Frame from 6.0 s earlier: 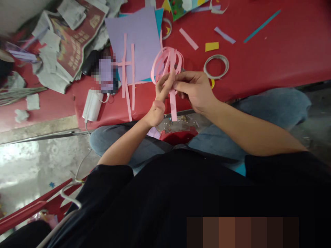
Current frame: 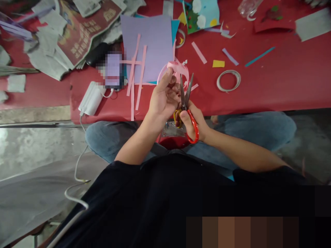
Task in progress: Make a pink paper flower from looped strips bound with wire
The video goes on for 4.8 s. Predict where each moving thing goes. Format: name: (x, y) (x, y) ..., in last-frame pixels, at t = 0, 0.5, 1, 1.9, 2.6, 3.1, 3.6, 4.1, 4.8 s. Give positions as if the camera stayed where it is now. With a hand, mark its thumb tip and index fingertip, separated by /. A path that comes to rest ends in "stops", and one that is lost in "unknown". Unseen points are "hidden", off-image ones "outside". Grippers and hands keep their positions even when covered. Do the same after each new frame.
pink looped paper flower: (175, 74) (176, 76) (177, 76) (179, 77) (178, 77) (178, 77) (177, 79) (175, 83) (174, 82)
red and yellow handled scissors: hidden (192, 104) (199, 101) (202, 99) (201, 99) (200, 100) (203, 95) (220, 76) (222, 79)
left hand: (168, 66)/(171, 76) (180, 75)/(180, 83) (181, 78)/(182, 87) (183, 80)/(183, 89) (182, 80)/(183, 87) (178, 76)/(183, 84) (175, 72)/(175, 85) (170, 86)/(164, 92) (170, 93)/(165, 91)

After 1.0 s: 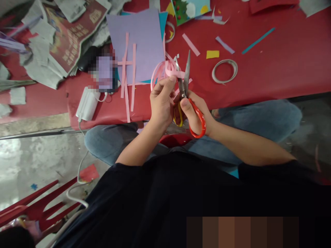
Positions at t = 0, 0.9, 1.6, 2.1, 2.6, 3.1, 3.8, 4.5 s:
pink looped paper flower: (165, 74) (167, 74) (167, 74) (167, 74) (166, 76) (165, 80) (165, 80) (170, 69)
red and yellow handled scissors: (185, 99) (186, 96) (186, 97) (186, 97) (189, 92) (213, 67) (212, 72) (212, 72)
left hand: (170, 75)/(172, 84) (172, 76)/(173, 86) (171, 76)/(174, 84) (167, 73)/(173, 81) (163, 69)/(165, 83) (161, 84)/(155, 91) (162, 92)/(157, 90) (167, 97)/(160, 96)
right hand: (181, 99)/(174, 102) (181, 97)/(177, 101) (180, 98)/(177, 100) (179, 98)/(174, 97) (182, 92)/(182, 93) (207, 78)/(222, 65) (162, 101)/(166, 101) (168, 102)/(173, 104)

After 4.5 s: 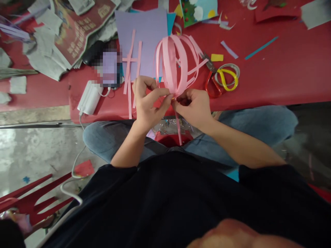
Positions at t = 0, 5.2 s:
pink looped paper flower: (176, 68) (213, 78)
right hand: (171, 101)/(176, 103) (186, 119)/(183, 115)

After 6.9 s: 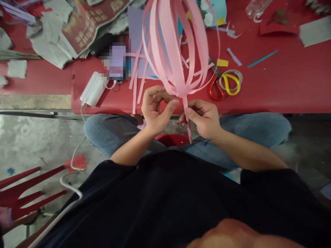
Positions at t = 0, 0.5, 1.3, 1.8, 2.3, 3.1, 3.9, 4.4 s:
pink looped paper flower: (177, 48) (167, 60) (169, 65) (165, 66) (163, 62) (162, 64) (160, 66) (161, 68)
left hand: (178, 103)/(167, 91) (171, 103)/(171, 101) (171, 104)/(169, 103) (173, 105)/(169, 104) (168, 104)/(166, 101) (166, 101)/(166, 98) (168, 100)/(167, 104) unknown
right hand: (185, 109)/(183, 112) (182, 119)/(182, 117) (178, 122)/(180, 119) (176, 122)/(179, 120) (180, 119)/(176, 123) (179, 117)/(177, 115) (181, 111)/(179, 116) (181, 109)/(181, 114)

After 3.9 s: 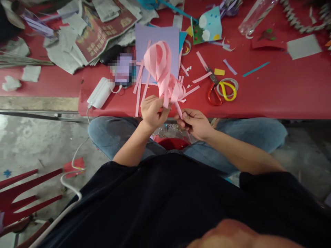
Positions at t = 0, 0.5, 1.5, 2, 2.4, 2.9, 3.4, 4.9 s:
pink looped paper flower: (163, 74) (164, 75) (169, 72) (167, 72) (165, 73) (159, 78) (163, 80) (160, 87)
right hand: (181, 113)/(179, 119) (181, 112)/(181, 116) (182, 108)/(179, 115) (181, 109)/(178, 116) (182, 110)/(179, 116) (177, 117)/(180, 114) (175, 121)/(181, 115) (171, 124)/(176, 119)

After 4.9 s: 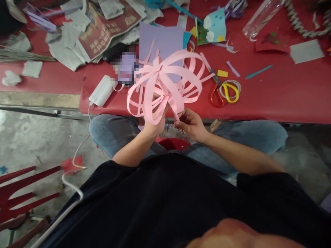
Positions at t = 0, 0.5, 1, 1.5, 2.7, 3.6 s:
pink looped paper flower: (164, 86) (163, 94) (165, 95) (164, 90) (181, 48) (148, 18)
left hand: (168, 103)/(164, 96) (149, 105)/(157, 97) (151, 108)/(161, 103) (156, 98)/(159, 94) (189, 104)/(187, 102) (165, 84)/(163, 84)
right hand: (174, 124)/(179, 119) (170, 125)/(174, 122) (168, 125)/(173, 123) (168, 126)/(173, 123) (184, 107)/(181, 112) (163, 181)/(155, 178)

